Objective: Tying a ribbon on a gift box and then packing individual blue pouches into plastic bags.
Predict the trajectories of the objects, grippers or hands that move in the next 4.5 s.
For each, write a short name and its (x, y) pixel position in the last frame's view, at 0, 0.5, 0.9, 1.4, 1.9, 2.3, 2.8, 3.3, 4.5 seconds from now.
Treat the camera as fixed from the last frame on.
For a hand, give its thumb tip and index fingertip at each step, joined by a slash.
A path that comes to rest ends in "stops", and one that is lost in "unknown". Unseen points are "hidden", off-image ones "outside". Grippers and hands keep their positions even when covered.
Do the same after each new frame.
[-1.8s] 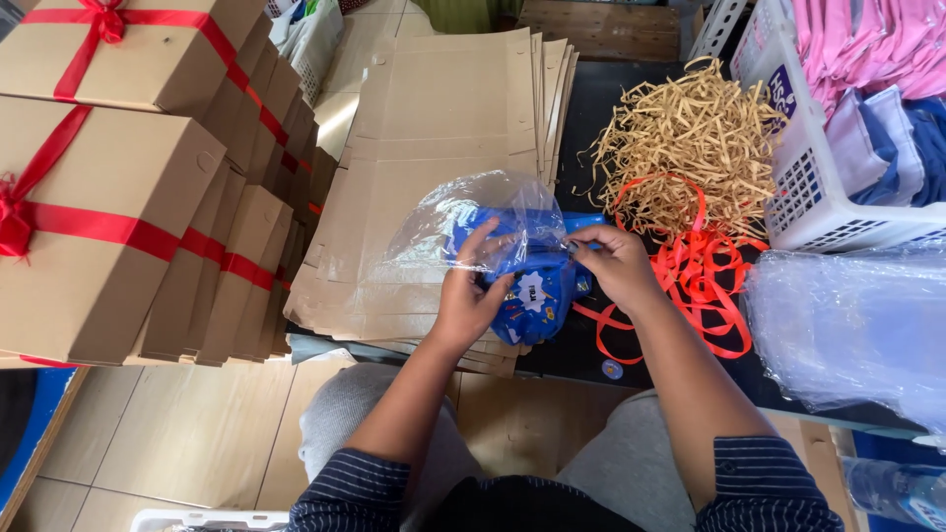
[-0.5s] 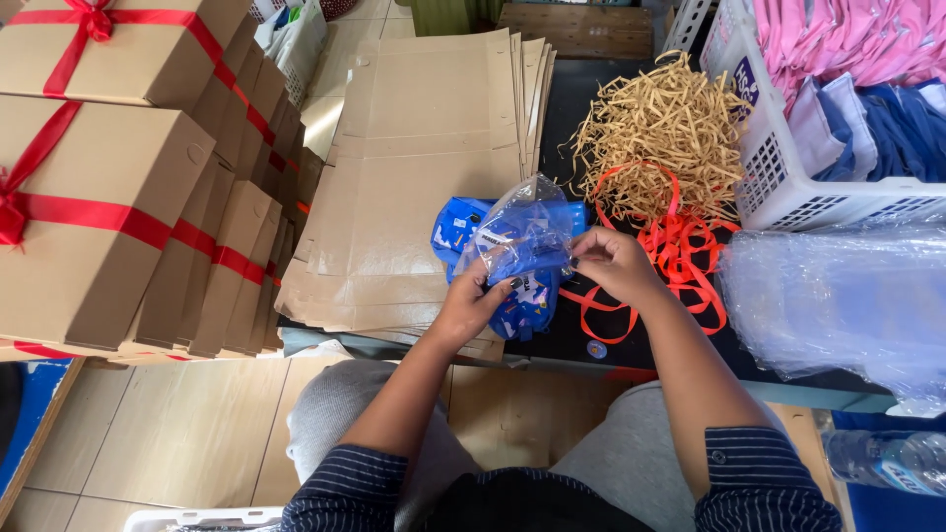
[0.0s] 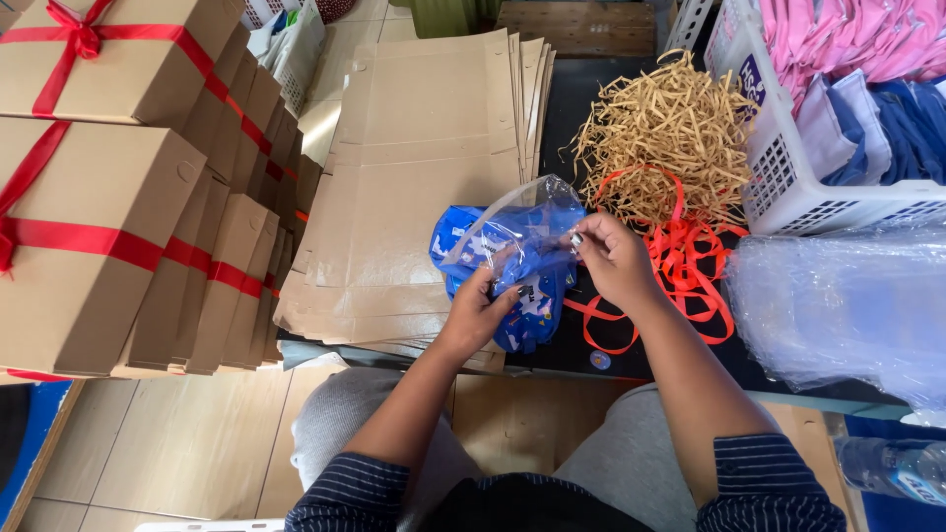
blue pouch labelled FIRJA: (529, 303) (529, 303) (529, 303) (523, 309) (508, 268) (518, 259) (503, 241) (493, 236) (486, 237)
clear plastic bag: (517, 236) (520, 240) (517, 248) (516, 238) (466, 210) (483, 206) (453, 196) (449, 199) (443, 206)
left hand: (528, 294)/(520, 268) (517, 305)/(520, 276) (516, 312)/(521, 288) (501, 294)/(501, 273) (469, 246)/(463, 235) (473, 240)/(475, 232) (458, 240)/(466, 230) (449, 242)/(465, 231) (453, 244)/(469, 237)
right hand: (576, 237)/(572, 233) (576, 244)/(581, 231) (571, 256)/(578, 233) (564, 270)/(563, 243) (546, 286)/(537, 273) (550, 279)/(551, 268) (543, 301)/(554, 233) (533, 293)/(552, 253) (537, 284)/(546, 250)

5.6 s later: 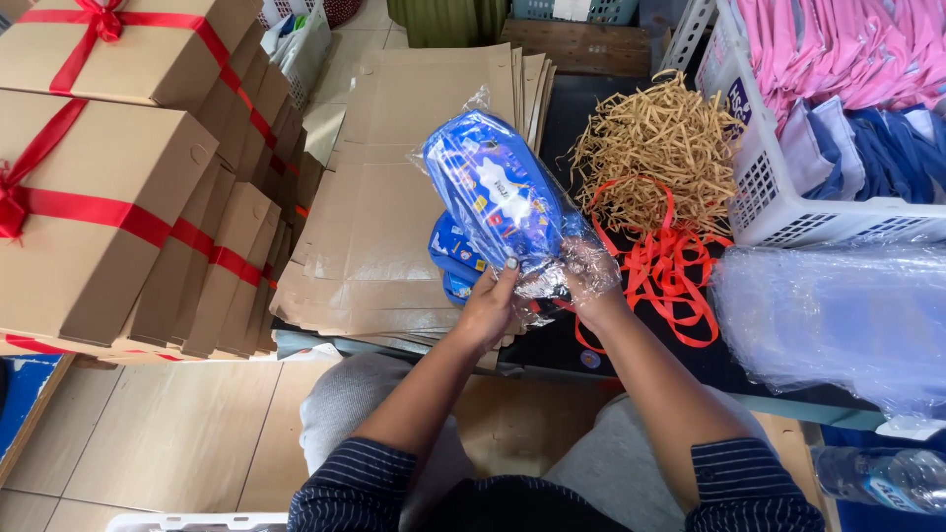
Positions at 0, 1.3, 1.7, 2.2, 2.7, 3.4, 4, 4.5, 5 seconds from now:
blue pouch labelled FIRJA: (497, 192) (521, 236) (524, 234) (530, 231) (532, 231) (493, 216) (516, 254) stops
clear plastic bag: (507, 207) (521, 236) (524, 237) (530, 234) (532, 234) (496, 219) (516, 254) stops
left hand: (515, 260)/(520, 255) (518, 264)/(526, 243) (499, 248)/(504, 266) (528, 257)/(522, 267) (509, 258)/(498, 258) (505, 249)/(483, 229) (474, 251)/(476, 227) (505, 273)/(508, 237) (507, 278)/(507, 238)
right hand: (562, 265)/(563, 249) (570, 248)/(554, 244) (564, 247)/(556, 247) (567, 256)/(563, 257) (562, 254)/(574, 240) (527, 274)/(533, 237) (566, 244)/(582, 209) (520, 274)/(520, 231) (520, 276)/(522, 234)

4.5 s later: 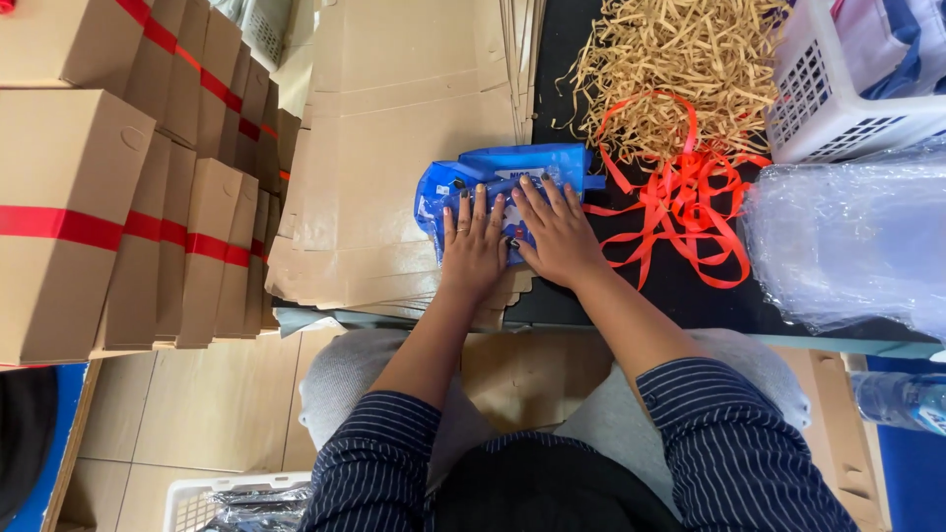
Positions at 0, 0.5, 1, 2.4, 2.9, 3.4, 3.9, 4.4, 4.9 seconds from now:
blue pouch labelled FIRJA: (510, 219) (509, 215) (526, 224) (433, 112) stops
blue pouch labelled MAULANA: (443, 192) (443, 192) (443, 192) (443, 192) (443, 192) (443, 192) (443, 192) (443, 192) (493, 221)
clear plastic bag: (510, 219) (509, 215) (526, 224) (433, 112) stops
clear plastic bag: hidden hidden hidden (667, 263) (661, 291) (652, 215) (626, 208) (504, 104) (396, 209)
left hand: (502, 236)/(501, 196) (505, 242)/(501, 197) (486, 239)/(480, 229) (611, 260)/(627, 242) (586, 256)/(612, 245) (551, 240)/(571, 214) (525, 241)/(537, 215) (461, 288)/(429, 182) (443, 217)/(436, 213)
right hand: (519, 238)/(513, 190) (519, 240)/(516, 191) (718, 195)/(730, 164) (686, 315)/(727, 207) (857, 228)/(834, 184) outside (806, 144)/(807, 112) (601, 156)/(610, 154) (519, 222)/(545, 186)

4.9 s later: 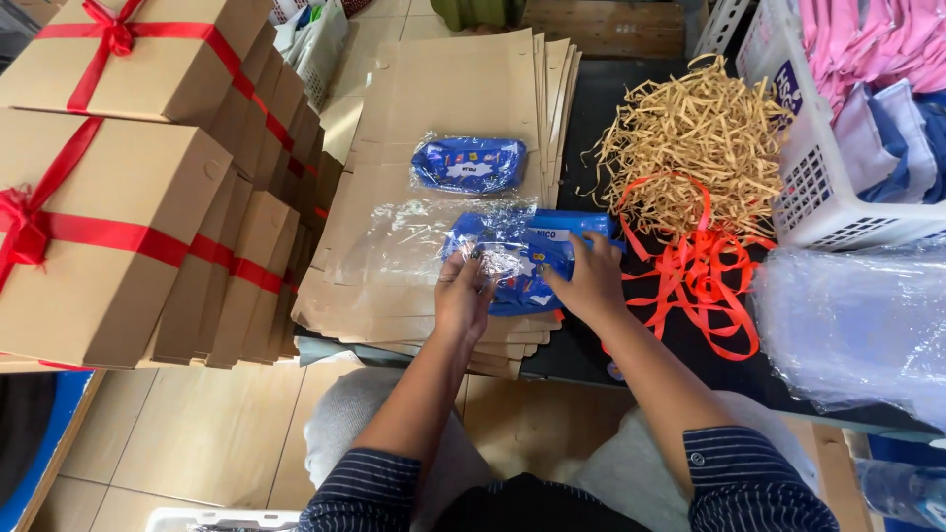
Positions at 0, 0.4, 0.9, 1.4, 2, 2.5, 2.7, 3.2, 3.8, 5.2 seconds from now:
blue pouch labelled MAULANA: (514, 266) (532, 266) (570, 258) (571, 263) (588, 259) (605, 268) (608, 274) (608, 277) (591, 282) (591, 271)
clear plastic bag: (436, 244) (427, 247) (430, 246) (419, 247) (454, 241) (463, 236) (464, 244) (464, 243) (455, 234) (483, 225)
left hand: (477, 256)/(471, 252) (466, 251)/(457, 252) (463, 254)/(455, 254) (472, 259)/(448, 253) (504, 263)/(477, 245) (510, 265)/(486, 229) (520, 273)/(499, 233) (508, 270)/(492, 245) (488, 262)/(485, 254) (527, 279)/(505, 240)
right hand: (546, 268)/(572, 238) (572, 264)/(581, 234) (621, 252)/(630, 223) (621, 253)/(628, 225) (645, 252)/(646, 220) (666, 263)/(666, 237) (665, 268)/(667, 240) (656, 270)/(655, 248) (641, 277)/(638, 252) (636, 271)/(639, 249)

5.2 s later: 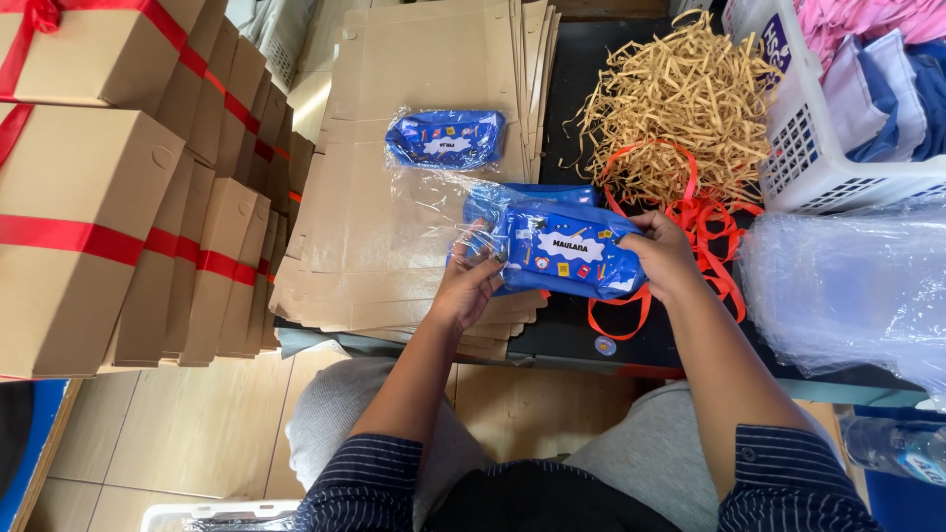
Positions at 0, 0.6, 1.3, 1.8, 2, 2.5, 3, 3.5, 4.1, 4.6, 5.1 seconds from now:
blue pouch labelled MAULANA: (571, 250) (553, 242) (515, 235) (495, 230) (492, 232) (486, 227) (485, 229) (479, 218) (471, 225) (481, 227) (527, 215)
clear plastic bag: (458, 207) (453, 204) (455, 205) (440, 204) (447, 211) (466, 218) (478, 225) (487, 224) (481, 229) (496, 231) (528, 218)
left hand: (506, 261)/(482, 221) (483, 241)/(463, 213) (486, 248)/(482, 233) (458, 237)/(475, 229) (473, 250)/(482, 238) (484, 245)/(494, 242) (500, 251)/(504, 248) (494, 255)/(504, 253) (502, 258)/(510, 261) (513, 265)/(514, 271) (511, 266)/(503, 246)
right hand: (617, 247)/(620, 224) (603, 245)/(613, 227) (583, 244)/(579, 220) (574, 255)/(572, 233) (573, 257)/(574, 232) (577, 245)/(566, 235) (591, 237)/(591, 249) (578, 247)/(589, 229) (555, 268)/(556, 259) (553, 250)/(580, 250) (526, 284)/(527, 291)

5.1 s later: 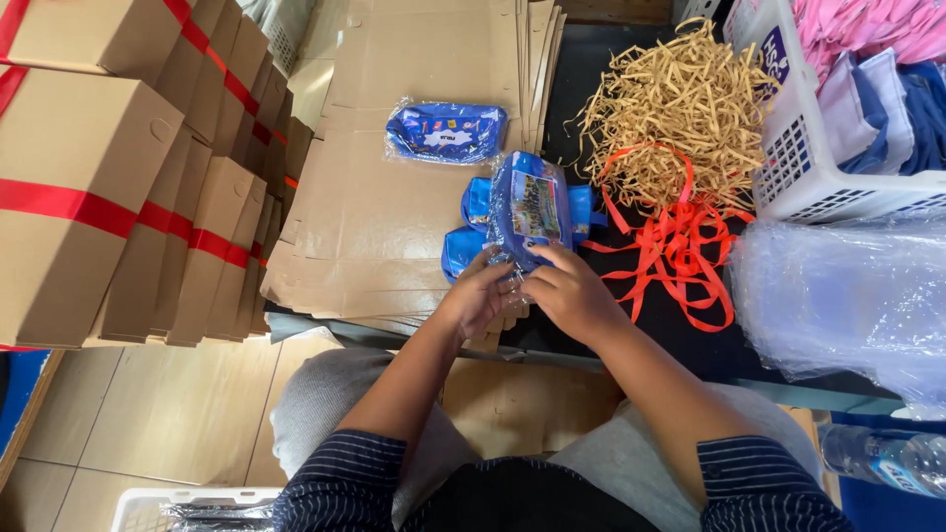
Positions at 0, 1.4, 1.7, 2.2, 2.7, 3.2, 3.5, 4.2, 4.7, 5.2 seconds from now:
blue pouch labelled MAULANA: (529, 211) (532, 214) (531, 218) (502, 214) (504, 216) (498, 262) (502, 267) (504, 272) (508, 270) (473, 150)
clear plastic bag: (529, 214) (532, 217) (531, 221) (501, 217) (504, 216) (498, 262) (502, 267) (504, 272) (508, 270) (473, 150)
left hand: (510, 262)/(502, 242) (507, 266)/(505, 263) (506, 272)/(484, 238) (497, 258)/(485, 238) (488, 239)/(492, 237) (456, 244)/(436, 233) (465, 259)/(428, 224) (490, 273)/(484, 232) (456, 269)/(439, 254) (429, 156)/(390, 157)
right hand: (525, 281)/(525, 287) (548, 272)/(548, 260) (545, 273)/(571, 258) (572, 252)/(571, 238) (544, 262)/(541, 240) (565, 260)/(584, 222) (546, 259)/(543, 219) (518, 288)/(520, 238) (554, 280)/(548, 231) (892, 265)/outside

